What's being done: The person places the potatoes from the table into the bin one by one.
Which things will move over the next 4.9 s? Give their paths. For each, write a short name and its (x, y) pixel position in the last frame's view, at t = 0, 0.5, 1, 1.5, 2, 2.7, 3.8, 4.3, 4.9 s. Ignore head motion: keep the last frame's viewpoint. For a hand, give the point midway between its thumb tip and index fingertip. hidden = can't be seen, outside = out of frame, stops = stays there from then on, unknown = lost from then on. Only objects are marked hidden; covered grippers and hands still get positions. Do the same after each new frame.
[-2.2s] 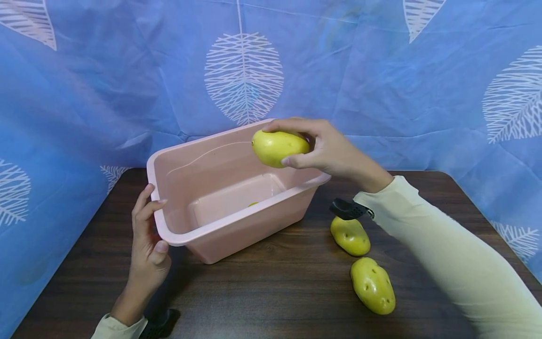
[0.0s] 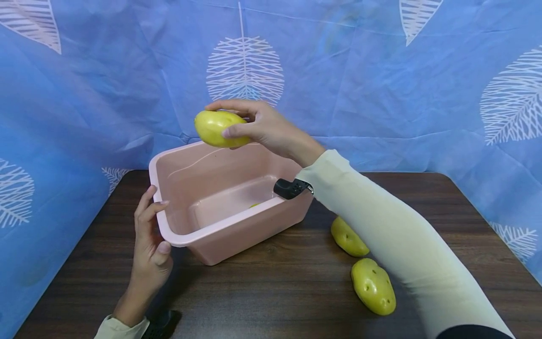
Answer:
yellow potato: (222, 128) (215, 131) (207, 142) (199, 151) (199, 159) (200, 169) (201, 178) (209, 217) (209, 217)
right hand: (220, 121) (214, 123) (205, 136) (197, 147) (197, 156) (198, 167) (201, 177) (205, 170) (200, 170)

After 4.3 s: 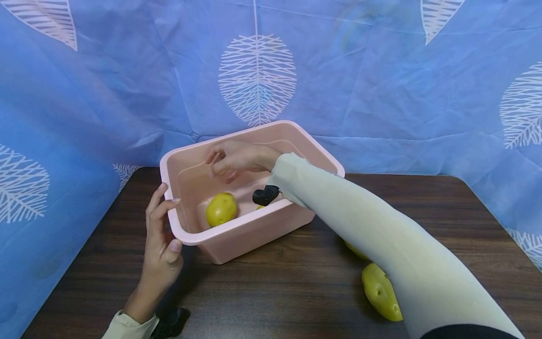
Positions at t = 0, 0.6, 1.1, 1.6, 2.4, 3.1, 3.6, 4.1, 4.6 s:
right hand: (215, 169) (210, 168) (211, 166) (228, 148) (284, 144) (327, 151) (359, 166) (373, 180) (375, 194)

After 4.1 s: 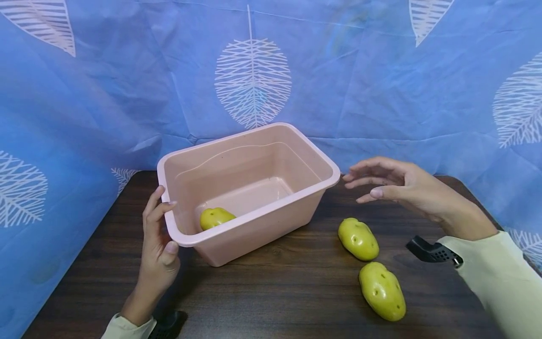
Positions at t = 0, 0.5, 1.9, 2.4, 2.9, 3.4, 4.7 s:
yellow potato: (358, 239) (358, 239) (356, 239) (356, 239) (358, 238) (362, 234) (370, 222)
right hand: (366, 179) (370, 194) (357, 231) (355, 235) (357, 235) (360, 234) (372, 223)

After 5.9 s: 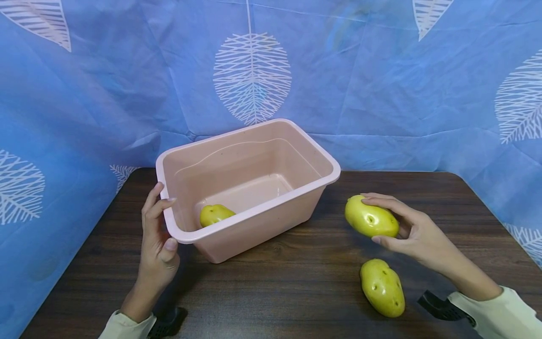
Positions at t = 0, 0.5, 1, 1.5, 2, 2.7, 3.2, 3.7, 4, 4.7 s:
yellow potato: (372, 218) (370, 220) (362, 222) (356, 217) (350, 209) (327, 200) (318, 183) (303, 164) (292, 156) (279, 142)
right hand: (375, 219) (374, 223) (367, 223) (361, 220) (356, 211) (332, 198) (323, 180) (308, 158) (299, 149) (282, 135)

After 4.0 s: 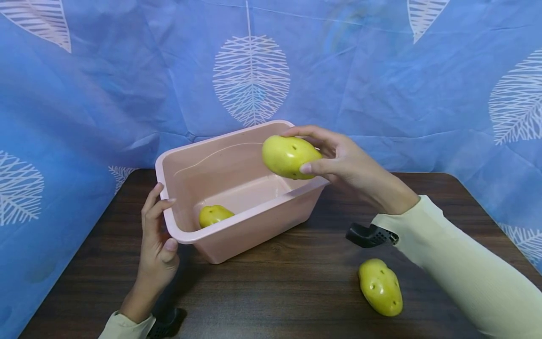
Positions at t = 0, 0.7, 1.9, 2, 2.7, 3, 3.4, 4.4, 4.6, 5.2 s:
yellow potato: (291, 157) (276, 142) (267, 129) (264, 129) (250, 134) (244, 138) (238, 138) (237, 161) stops
right hand: (298, 151) (282, 136) (267, 118) (266, 117) (254, 120) (249, 127) (245, 135) (243, 153) (243, 155) (246, 160)

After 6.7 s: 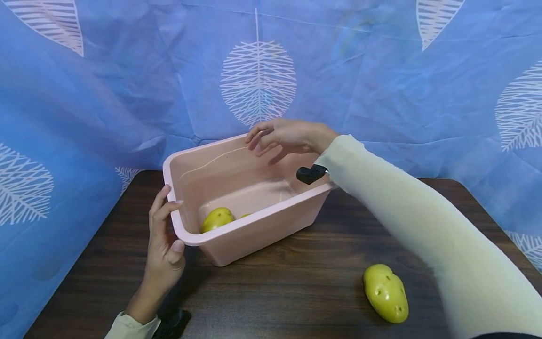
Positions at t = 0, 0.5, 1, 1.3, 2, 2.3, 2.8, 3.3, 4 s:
right hand: (257, 147) (266, 141) (284, 137) (297, 139) (327, 154) (339, 161) (355, 178) (374, 201) (389, 228)

